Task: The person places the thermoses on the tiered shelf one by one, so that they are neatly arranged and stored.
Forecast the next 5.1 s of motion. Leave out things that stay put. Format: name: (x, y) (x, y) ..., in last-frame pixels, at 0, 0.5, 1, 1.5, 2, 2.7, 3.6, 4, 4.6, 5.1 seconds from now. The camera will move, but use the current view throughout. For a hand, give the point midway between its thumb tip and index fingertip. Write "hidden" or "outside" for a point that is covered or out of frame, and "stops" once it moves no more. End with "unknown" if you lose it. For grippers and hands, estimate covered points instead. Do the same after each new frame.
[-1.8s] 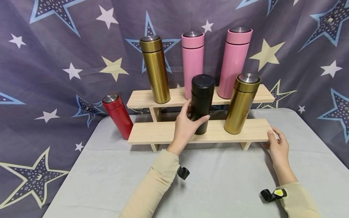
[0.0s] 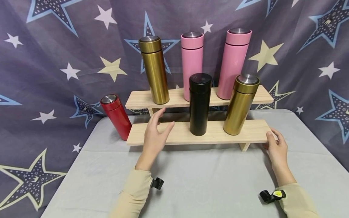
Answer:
red thermos: (117, 117) (117, 117) (117, 117) (117, 117) (117, 117) (116, 117) (103, 114) (100, 113) (104, 114) (116, 112)
left hand: (166, 114) (137, 119) (114, 124) (111, 122) (115, 119) (116, 119) (103, 118) (100, 118) (106, 118) (117, 116)

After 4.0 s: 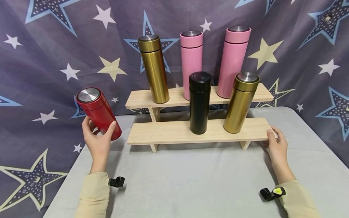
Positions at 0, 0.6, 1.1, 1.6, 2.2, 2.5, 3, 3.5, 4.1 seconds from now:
red thermos: (100, 113) (104, 114) (116, 112) (133, 111) (150, 111) (159, 111) (161, 109) stops
left hand: (100, 118) (106, 118) (117, 116) (132, 116) (149, 115) (156, 114) (159, 112) (158, 111) unknown

